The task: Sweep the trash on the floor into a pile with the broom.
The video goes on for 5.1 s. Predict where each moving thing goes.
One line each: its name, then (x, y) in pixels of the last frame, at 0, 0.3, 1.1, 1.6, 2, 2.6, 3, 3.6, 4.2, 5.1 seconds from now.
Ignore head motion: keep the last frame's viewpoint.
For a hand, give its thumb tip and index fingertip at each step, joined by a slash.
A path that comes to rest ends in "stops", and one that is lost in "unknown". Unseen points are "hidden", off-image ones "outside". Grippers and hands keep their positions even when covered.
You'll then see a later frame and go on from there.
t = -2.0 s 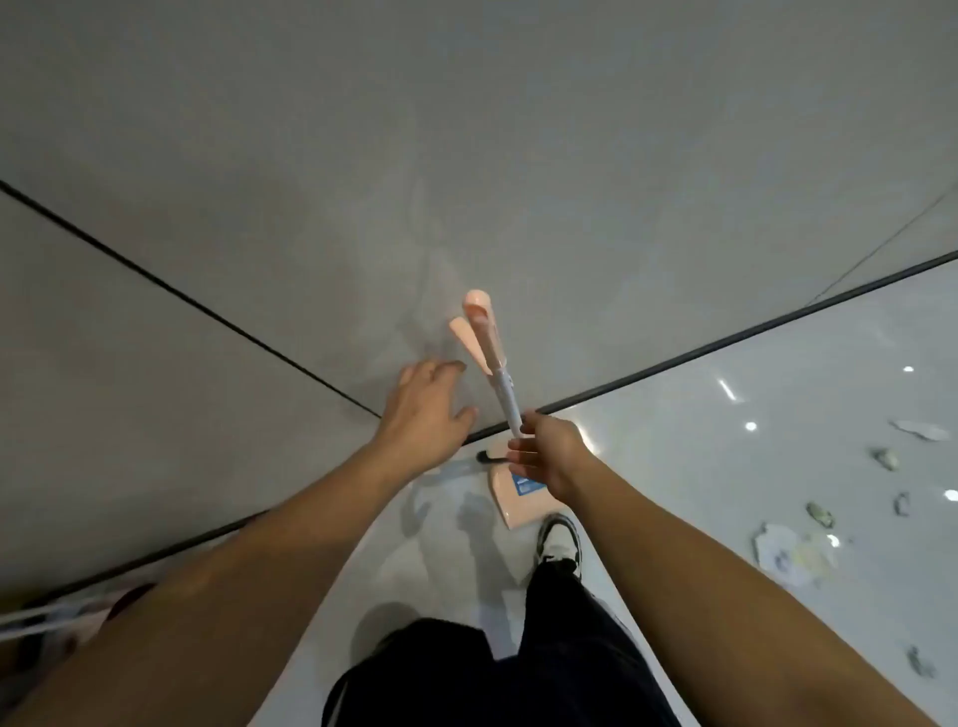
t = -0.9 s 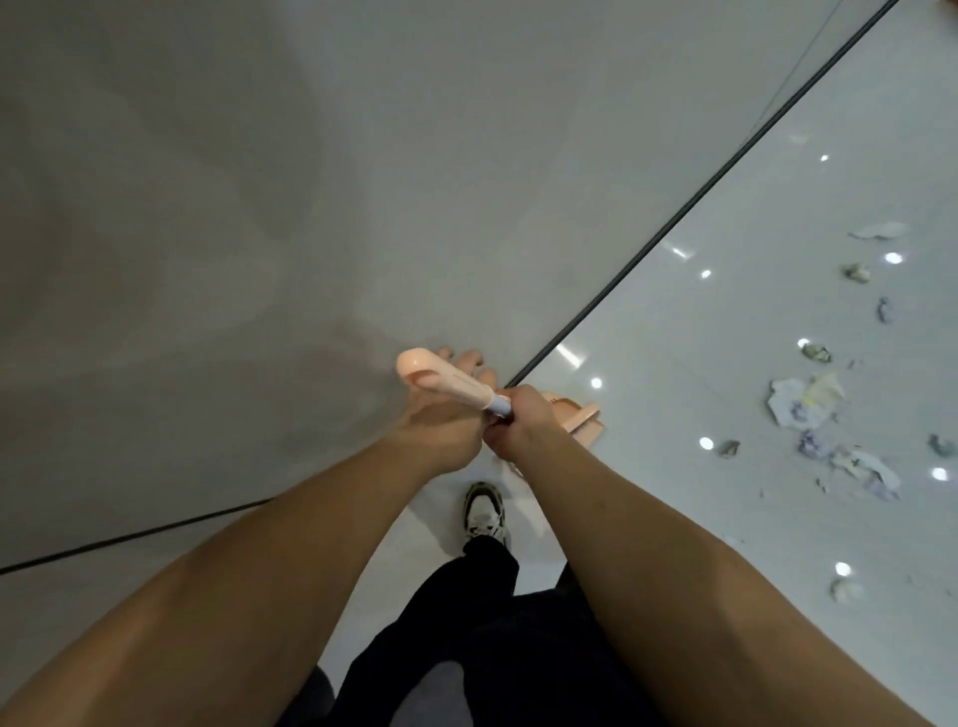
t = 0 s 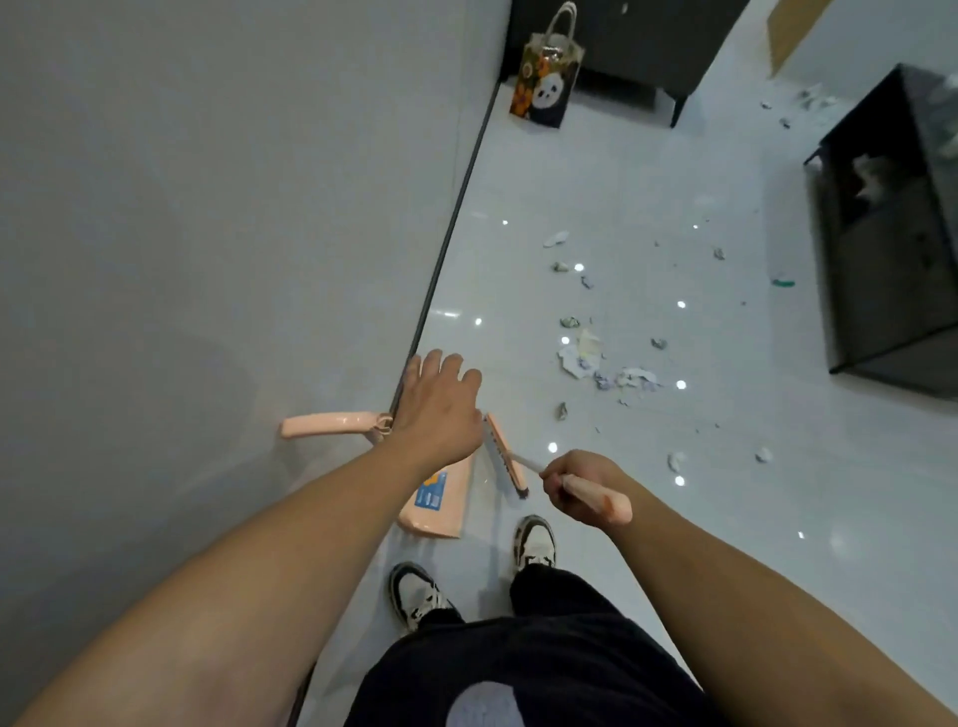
peach broom: (531, 466) (569, 454) (767, 469) (857, 495) (742, 368) (648, 271) (693, 275) (813, 335) (739, 228) (661, 140)
clump of white and yellow paper scraps: (581, 355) (581, 355) (581, 355) (581, 355) (581, 355) (581, 355) (588, 351) (684, 408) (739, 453) (739, 453)
left hand: (476, 408)/(473, 373) (506, 407)/(505, 377) (748, 425)/(730, 402) (799, 433)/(789, 412) (697, 332)/(683, 319) (612, 257)/(599, 247) (649, 255)/(634, 247) (776, 280)/(768, 272) (709, 200)/(704, 196) (615, 125)/(608, 123)
right hand: (552, 478)/(554, 476) (584, 469)/(581, 463) (782, 496)/(780, 496) (835, 522)/(834, 516) (742, 389)/(740, 391) (657, 289)/(653, 291) (700, 296)/(699, 294) (800, 344)/(798, 345) (727, 238)/(727, 238) (661, 152)/(659, 157)

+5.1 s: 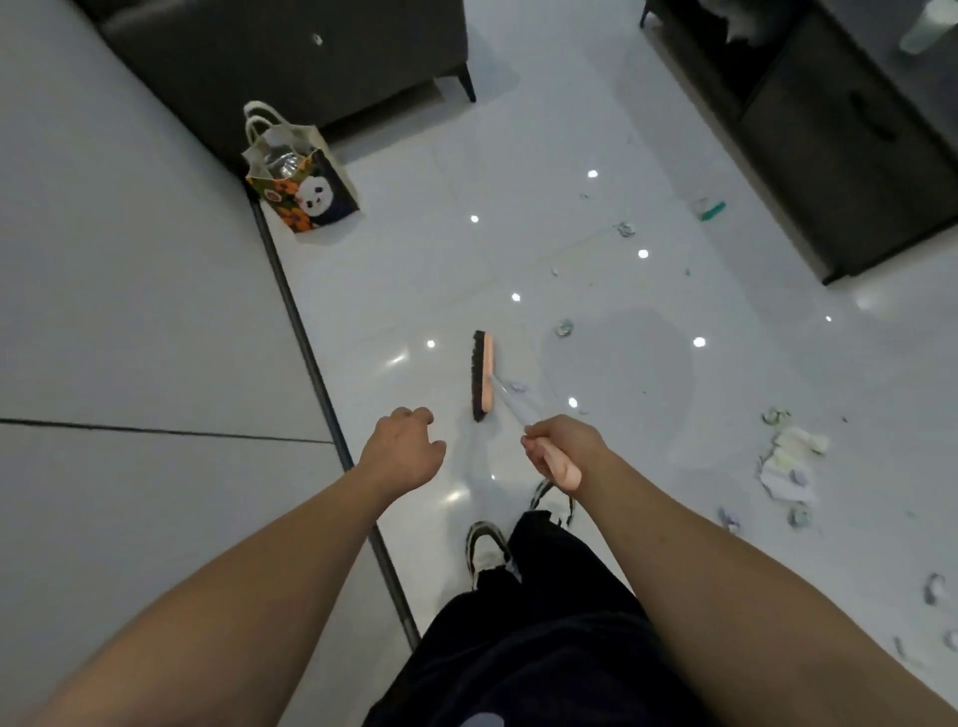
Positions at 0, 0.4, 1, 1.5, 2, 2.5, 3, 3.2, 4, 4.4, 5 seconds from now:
peach broom: (512, 408) (721, 443) (710, 335) (610, 246) (653, 217) (620, 76) (794, 126) (808, 108) outside (808, 40) (839, 94)
clear packet with teal edge: (709, 208) (709, 208) (709, 208) (709, 208) (709, 208) (709, 208) (709, 208) (709, 208) (709, 208) (897, 16) (925, 565)
left hand: (438, 438)/(426, 412) (656, 398)/(651, 371) (619, 310)/(618, 289) (547, 210)/(551, 198) (587, 174)/(590, 166) (574, 72)/(570, 66) (746, 71)/(748, 69) (753, 67)/(759, 67) outside outside (858, 77)/(872, 90)
right hand: (527, 438)/(528, 437) (713, 487)/(716, 488) (695, 368)/(700, 371) (606, 271)/(606, 273) (638, 240)/(638, 242) (622, 100)/(614, 112) (768, 140)/(764, 143) (795, 120)/(798, 113) outside (765, 45)/(767, 43) (816, 102)/(801, 113)

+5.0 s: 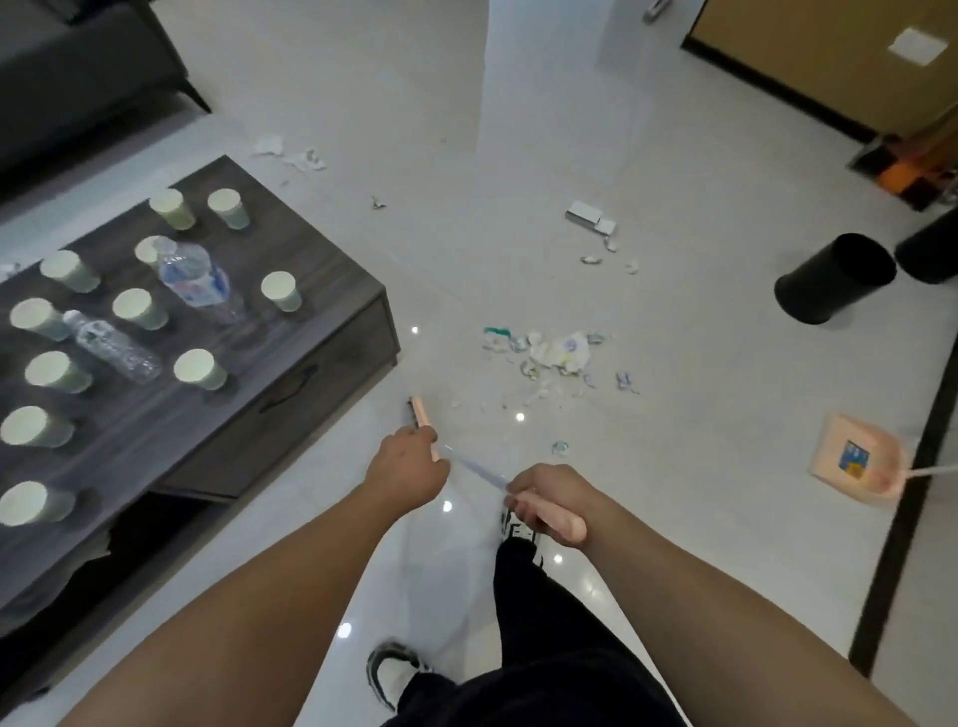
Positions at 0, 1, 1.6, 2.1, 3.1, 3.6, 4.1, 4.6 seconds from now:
peach broom: (482, 471) (598, 278) (595, 354) (533, 242) (628, 205) (690, 176) (639, 127) (600, 81)
clear packet with teal edge: (497, 337) (497, 337) (497, 337) (497, 337) (497, 337) (497, 337) (615, 163) (534, 113)
clump of white and yellow paper scraps: (560, 352) (602, 286) (589, 272) (589, 272) (576, 211) (435, 261) stops
left hand: (444, 455)/(430, 433) (522, 275)/(515, 264) (528, 275)/(534, 269) (512, 238)/(514, 233) (608, 210)/(598, 208) (613, 180)/(606, 177) (574, 126)/(568, 127) (572, 99)/(565, 103)
right hand: (513, 493)/(510, 498) (604, 317)/(606, 321) (561, 366)/(566, 361) (530, 265)/(529, 268) (624, 230)/(627, 227) (670, 198)/(677, 192) (631, 142)/(632, 140) (612, 100)/(612, 99)

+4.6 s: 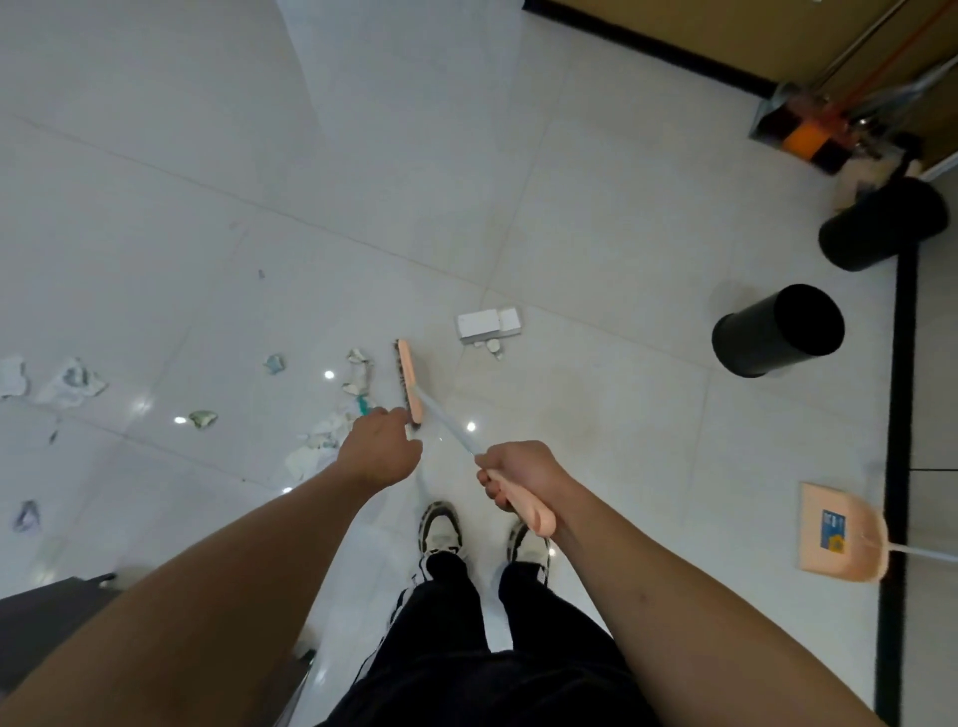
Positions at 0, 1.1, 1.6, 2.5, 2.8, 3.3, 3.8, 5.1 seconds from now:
peach broom: (451, 426) (531, 342) (409, 387) (286, 113) (220, 61) (122, 107) (51, 119) outside
small white cardboard box: (488, 324) (462, 303) (302, 409) stops
clear packet with teal edge: (362, 405) (324, 428) stops
crumpled white tissue: (10, 376) (10, 376) (10, 376) (10, 376) (10, 376) (10, 376) (10, 376) outside
left hand: (414, 439)/(404, 418) (454, 389)/(435, 376) (336, 461)/(319, 452) (238, 191)/(216, 198) (202, 162)/(185, 172) (89, 182)/(77, 202) (29, 179)/(23, 210) outside
right hand: (480, 465)/(481, 469) (553, 379)/(548, 374) (446, 416)/(445, 412) (333, 142)/(328, 120) (259, 81)/(254, 68) (178, 104)/(168, 96) (86, 95)/(78, 93) outside

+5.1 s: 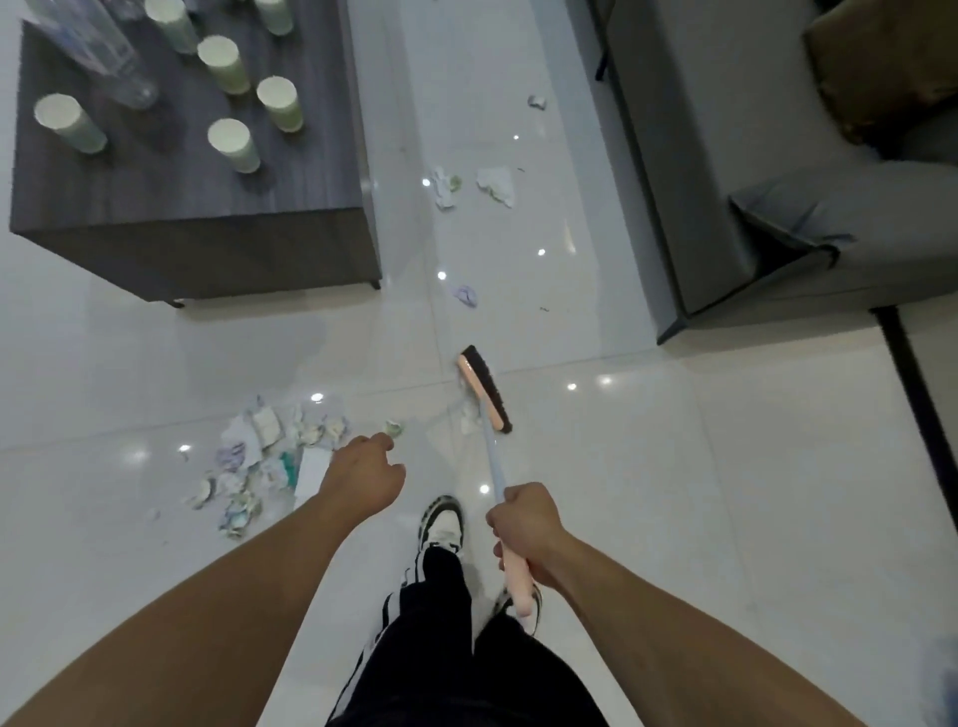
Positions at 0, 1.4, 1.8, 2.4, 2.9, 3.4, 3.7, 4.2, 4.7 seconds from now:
peach broom: (493, 450) (471, 402) (516, 280) (525, 91) outside outside outside outside outside
flat white tissue: (497, 184) (497, 184) (497, 184) (497, 184) (497, 184) (497, 184) (497, 184) (490, 20) outside
long white tissue strip: (443, 187) (443, 187) (443, 187) (443, 187) (464, 86) outside outside outside outside
left hand: (396, 463)/(387, 441) (431, 429)/(406, 419) (438, 318)/(414, 306) (450, 123)/(432, 118) outside outside outside outside outside
right hand: (500, 522)/(497, 511) (525, 411)/(519, 410) (562, 316)/(552, 306) (557, 96)/(556, 107) outside outside outside outside outside

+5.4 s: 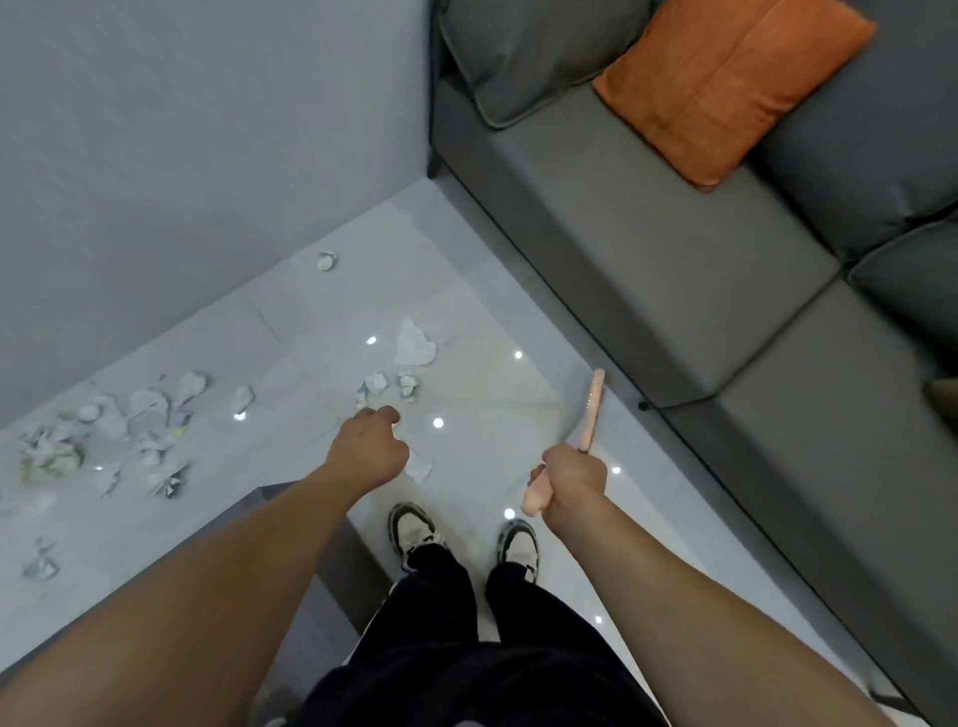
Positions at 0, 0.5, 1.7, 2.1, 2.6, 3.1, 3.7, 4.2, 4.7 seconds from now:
peach broom: (573, 442) (485, 462) (351, 309) (307, 211) (205, 284) outside outside outside outside
left hand: (390, 445)/(393, 416) (366, 475)/(368, 441) (261, 413)/(251, 394) (256, 364)/(243, 346) (170, 399)/(159, 395) outside outside outside outside
right hand: (549, 464)/(547, 460) (466, 503)/(457, 502) (362, 336)/(360, 332) (330, 246)/(328, 242) (242, 292)/(237, 286) outside outside outside outside

